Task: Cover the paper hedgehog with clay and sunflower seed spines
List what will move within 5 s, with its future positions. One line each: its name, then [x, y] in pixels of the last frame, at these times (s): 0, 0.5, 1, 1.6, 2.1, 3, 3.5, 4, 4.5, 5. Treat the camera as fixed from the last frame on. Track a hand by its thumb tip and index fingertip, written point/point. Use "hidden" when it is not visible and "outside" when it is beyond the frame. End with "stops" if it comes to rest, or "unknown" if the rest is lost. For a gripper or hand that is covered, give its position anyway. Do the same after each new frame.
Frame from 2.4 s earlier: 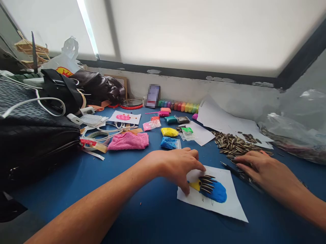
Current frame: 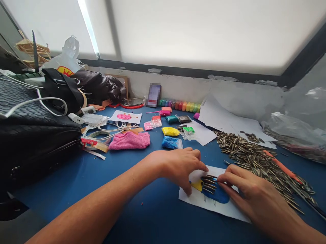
striped sunflower seed: hidden hidden hidden hidden hidden [233, 166] [234, 172] [217, 181] stops
right hand: [222, 180]/[220, 186] [234, 171]/[234, 176] [245, 167]/[241, 170] [249, 163]/[245, 166] [244, 169]/[247, 176] [236, 166]/[233, 167] [236, 172]/[231, 175] [222, 181]/[219, 188] [221, 180]/[217, 185] [219, 177]/[214, 184]

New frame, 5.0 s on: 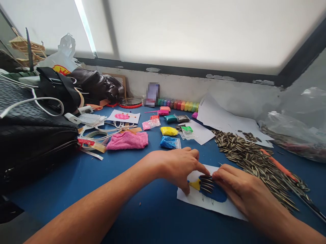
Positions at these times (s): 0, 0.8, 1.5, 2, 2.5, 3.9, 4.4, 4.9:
striped sunflower seed: hidden hidden [234, 182] [237, 180] [216, 183] stops
left hand: [190, 195]/[211, 176] [190, 196]/[210, 173] [192, 195]/[205, 176] [193, 199]/[204, 177] [192, 199]/[203, 178] [193, 198]/[211, 177] [192, 196]/[208, 176] [194, 196]/[203, 177]
right hand: [217, 176]/[212, 184] [226, 173]/[222, 176] [238, 179]/[228, 181] [240, 181]/[242, 189] [224, 184]/[220, 192] [222, 180]/[220, 190] [228, 178]/[230, 186] [242, 173]/[246, 179]

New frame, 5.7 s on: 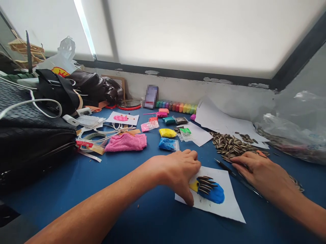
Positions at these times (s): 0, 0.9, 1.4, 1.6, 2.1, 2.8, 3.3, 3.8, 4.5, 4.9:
paper with clay hedgehog: [209, 193] [209, 186] stops
striped sunflower seed: [230, 161] [236, 167] [226, 181] [218, 180] [214, 183] [213, 181] [212, 182] [211, 181] [213, 182] [213, 182]
left hand: [192, 203]/[193, 178] [195, 200]/[194, 173] [192, 196]/[195, 173] [192, 196]/[195, 173] [192, 195]/[196, 173] [193, 195]/[197, 174] [193, 196]/[202, 174] stops
right hand: [233, 159]/[229, 162] [236, 165]/[234, 168] [229, 180]/[223, 185] [229, 183]/[217, 187] [224, 182]/[216, 186] [222, 181]/[215, 184] [221, 181]/[215, 186] [220, 182]/[217, 189] [238, 168]/[235, 173] [240, 166]/[236, 166]

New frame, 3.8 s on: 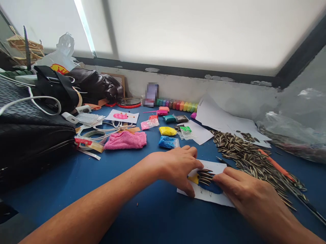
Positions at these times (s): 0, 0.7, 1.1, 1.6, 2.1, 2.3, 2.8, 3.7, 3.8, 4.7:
striped sunflower seed: hidden hidden hidden [237, 164] [230, 163] [230, 178] [219, 179] [216, 183] stops
right hand: [221, 181]/[218, 188] [240, 167]/[236, 172] [242, 165]/[237, 165] [243, 164]/[239, 171] [235, 168]/[231, 171] [231, 178]/[222, 177] [234, 183]/[219, 188] [225, 183]/[220, 190] [225, 183]/[220, 190] [232, 185]/[219, 189]

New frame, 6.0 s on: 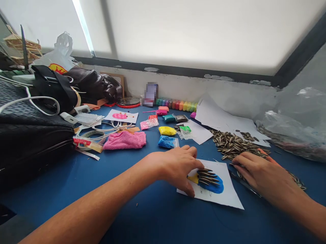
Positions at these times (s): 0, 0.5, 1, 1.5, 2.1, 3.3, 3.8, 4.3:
striped sunflower seed: [232, 164] [234, 167] [218, 179] [215, 185] stops
right hand: [235, 162]/[234, 169] [235, 170]/[228, 166] [234, 185]/[219, 186] [229, 185]/[227, 197] [228, 184]/[221, 193] [228, 183]/[226, 195] [245, 166]/[243, 174] [237, 169]/[239, 175]

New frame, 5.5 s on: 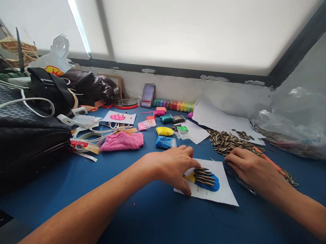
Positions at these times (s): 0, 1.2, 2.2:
striped sunflower seed: [226, 161] [211, 185] [207, 186]
right hand: [227, 161]/[224, 164] [225, 187]/[217, 195] [223, 186]/[218, 198]

